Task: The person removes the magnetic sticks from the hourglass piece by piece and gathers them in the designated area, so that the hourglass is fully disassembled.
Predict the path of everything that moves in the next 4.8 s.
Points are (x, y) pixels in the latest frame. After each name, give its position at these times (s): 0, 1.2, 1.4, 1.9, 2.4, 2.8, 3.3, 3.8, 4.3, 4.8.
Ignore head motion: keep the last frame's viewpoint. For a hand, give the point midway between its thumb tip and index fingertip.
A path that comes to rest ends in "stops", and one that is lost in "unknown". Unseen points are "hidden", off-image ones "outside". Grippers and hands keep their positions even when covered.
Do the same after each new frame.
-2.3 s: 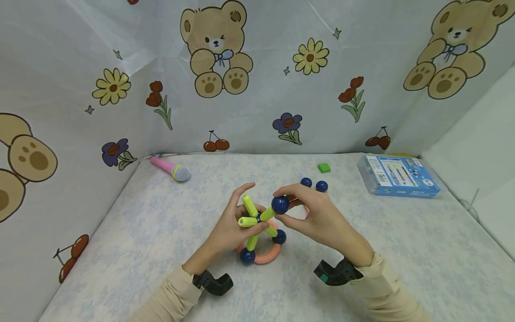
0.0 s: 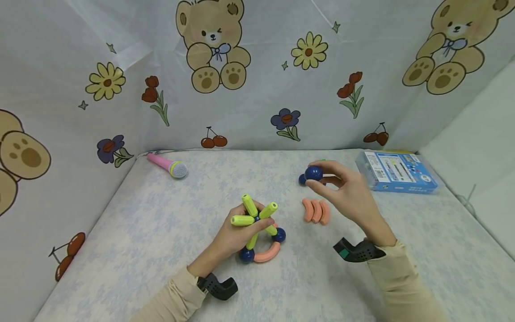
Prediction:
dark blue magnetic ball: (314, 174) (334, 183) stops
lime green magnetic stick: (268, 210) (268, 210) (268, 210) (268, 210) (268, 210) (267, 213) (267, 212) (272, 207) (298, 219) (306, 237)
lime green magnetic stick: (251, 241) (252, 242) (251, 242) (251, 243) (251, 243) (250, 245) (251, 241) (252, 236) (253, 232) (254, 231)
right hand: (314, 175) (339, 180) (337, 182) (339, 181) (312, 178) (276, 211) (272, 212) (279, 202) (301, 215) (308, 233)

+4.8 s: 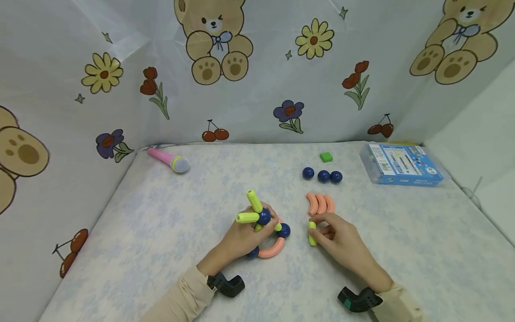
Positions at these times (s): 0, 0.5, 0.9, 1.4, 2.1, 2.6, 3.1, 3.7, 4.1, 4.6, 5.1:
lime green magnetic stick: (254, 201) (254, 201) (254, 201) (254, 201) (265, 204) (286, 202) (315, 213) (324, 232) (321, 233) stops
right hand: (313, 228) (317, 222) (291, 217) (256, 199) (269, 203) (291, 198) (317, 213) (327, 233) (324, 235) (307, 221) (252, 226)

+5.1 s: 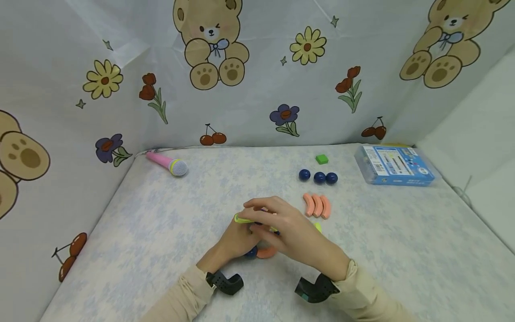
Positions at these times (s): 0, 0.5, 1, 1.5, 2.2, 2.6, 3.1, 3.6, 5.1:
lime green magnetic stick: (243, 218) (255, 209) (266, 202) (266, 201) (275, 196) (301, 204) (320, 224) (326, 233) (320, 229)
lime green magnetic stick: (255, 228) (254, 229) (254, 228) (254, 228) (254, 229) (255, 228) (255, 228) (255, 227) (241, 231)
lime green magnetic stick: hidden hidden hidden hidden (273, 227) (272, 225) (272, 224) (272, 222) (260, 238)
pink ring with blue balls: (262, 249) (262, 249) (262, 249) (262, 249) (262, 249) (262, 249) (262, 249) (262, 236) (253, 240)
left hand: (276, 224) (273, 224) (274, 221) (274, 221) (275, 222) (275, 223) (273, 223) (273, 222) (248, 230)
right hand: (249, 225) (255, 213) (269, 205) (268, 205) (278, 199) (304, 205) (324, 223) (331, 232) (306, 227)

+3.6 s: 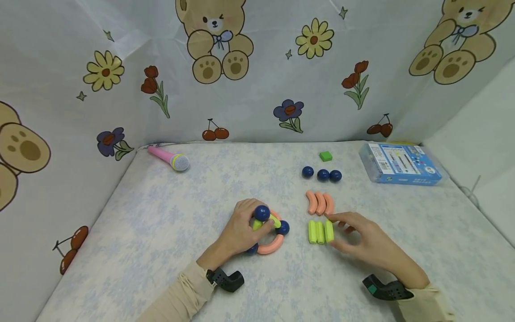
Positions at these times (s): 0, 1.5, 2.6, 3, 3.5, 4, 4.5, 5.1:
dark blue magnetic ball: (262, 213) (255, 219) (255, 226) stops
lime green magnetic stick: (257, 224) (243, 229) stops
lime green magnetic stick: (274, 221) (261, 236) (257, 244) stops
pink ring with blue balls: (264, 235) (255, 238) (255, 243) stops
left hand: (276, 220) (250, 227) (246, 232) stops
right hand: (334, 231) (309, 226) (254, 230) stops

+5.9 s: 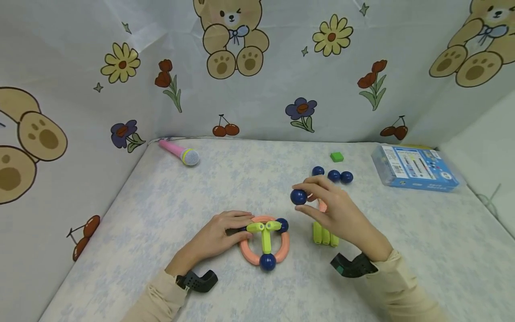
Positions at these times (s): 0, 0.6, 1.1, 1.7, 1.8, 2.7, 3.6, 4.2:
dark blue magnetic ball: (299, 197) (354, 168) (363, 178) (360, 180) stops
right hand: (300, 200) (358, 167) (370, 175) (367, 177) (367, 178) (365, 178) (293, 206) (275, 230)

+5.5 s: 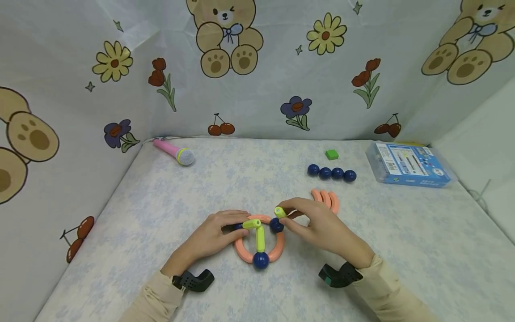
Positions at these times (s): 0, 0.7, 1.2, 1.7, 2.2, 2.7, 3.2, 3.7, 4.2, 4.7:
lime green magnetic stick: (281, 214) (319, 223) (341, 229) (338, 232) stops
lime green magnetic stick: (251, 224) (251, 224) (251, 224) (251, 224) (251, 224) (251, 224) (251, 224) (252, 227) (253, 226) (274, 217)
right hand: (283, 217) (319, 224) (340, 232) (339, 234) (337, 233) (325, 228) (276, 225) (254, 230) (257, 229) (279, 213)

